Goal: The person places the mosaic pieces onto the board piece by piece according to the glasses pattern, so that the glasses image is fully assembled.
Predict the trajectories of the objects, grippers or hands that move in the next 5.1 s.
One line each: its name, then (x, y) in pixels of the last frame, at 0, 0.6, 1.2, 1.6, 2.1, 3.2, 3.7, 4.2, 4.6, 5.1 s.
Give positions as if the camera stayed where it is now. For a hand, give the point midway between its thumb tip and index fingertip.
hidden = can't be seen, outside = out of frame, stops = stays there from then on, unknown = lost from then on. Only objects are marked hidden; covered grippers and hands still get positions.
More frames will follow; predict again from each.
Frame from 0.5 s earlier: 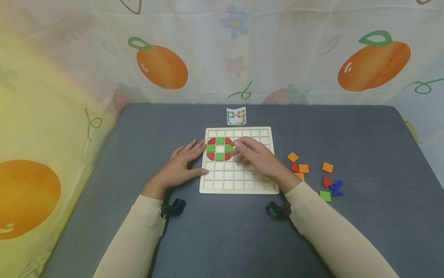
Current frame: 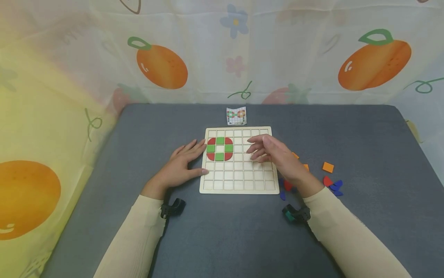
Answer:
orange square tile: (328, 168) (328, 168) (328, 168) (328, 168) (328, 166) (319, 159) (297, 159) (282, 152) (271, 147) (254, 146)
right hand: (250, 140) (276, 140) (308, 144) (322, 148) (321, 163) (311, 158) (293, 158) (278, 152) (268, 147) (251, 147)

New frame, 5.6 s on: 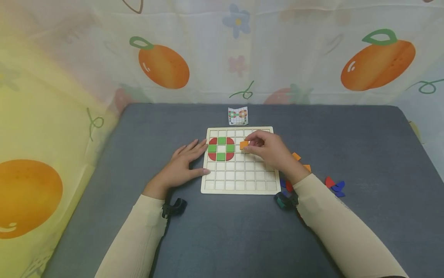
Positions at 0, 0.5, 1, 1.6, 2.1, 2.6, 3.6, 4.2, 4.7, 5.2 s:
green square tile: (328, 197) (328, 197) (328, 197) (328, 197) (328, 197) (328, 197) (328, 197) (326, 194) (321, 183) (322, 172)
right hand: (240, 146) (236, 148) (235, 148) (239, 137) (250, 132) (272, 132) (315, 166) (312, 185) (313, 184) (313, 173)

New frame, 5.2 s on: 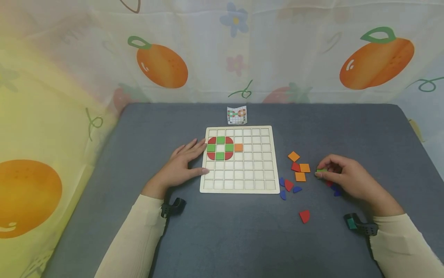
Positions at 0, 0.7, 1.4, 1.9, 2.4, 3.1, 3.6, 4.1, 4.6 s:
green square tile: (321, 171) (315, 160) (293, 153) (268, 148) (255, 146) (247, 147) stops
right hand: (312, 172) (308, 161) (289, 155) (265, 149) (252, 147) (244, 148) (245, 140) (264, 132) (285, 133)

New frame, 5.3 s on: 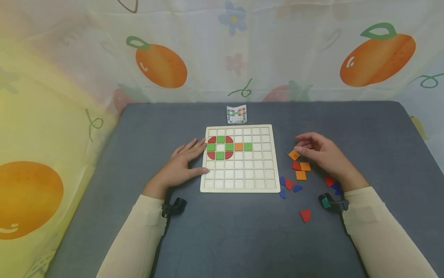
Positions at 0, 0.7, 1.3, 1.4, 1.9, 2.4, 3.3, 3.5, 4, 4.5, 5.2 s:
orange square tile: (294, 155) (298, 154) (295, 146) (294, 145) (287, 144) (274, 144) (265, 146) stops
right hand: (290, 144) (290, 154) (289, 146) (288, 146) (282, 144) (269, 144) (262, 142) (264, 139) (266, 142) (293, 144) (300, 165)

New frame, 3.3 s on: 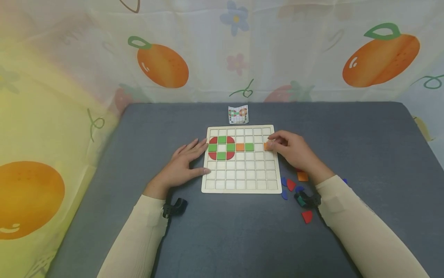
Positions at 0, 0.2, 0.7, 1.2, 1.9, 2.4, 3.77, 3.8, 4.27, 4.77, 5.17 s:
orange square tile: (308, 168) (308, 168) (308, 168) (308, 168) (310, 169) (308, 164) (301, 155) (300, 155) (285, 146) (268, 139) (259, 138)
right hand: (263, 142) (266, 140) (268, 143) (295, 145) (302, 166) (300, 163) (296, 151) (295, 150) (282, 144) (265, 137) (257, 135)

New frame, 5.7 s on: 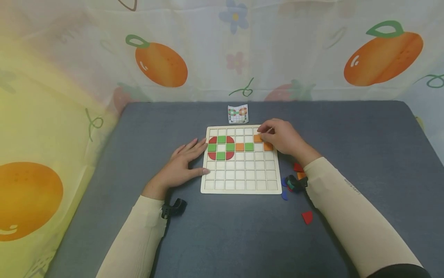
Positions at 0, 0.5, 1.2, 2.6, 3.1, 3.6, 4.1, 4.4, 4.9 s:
red quarter-circle tile: (298, 168) (298, 168) (298, 168) (301, 155) (300, 156) (299, 155) (290, 147) (276, 139) (264, 135)
right hand: (255, 134) (260, 128) (284, 139) (298, 154) (293, 156) (293, 156) (284, 148) (269, 139) (255, 136)

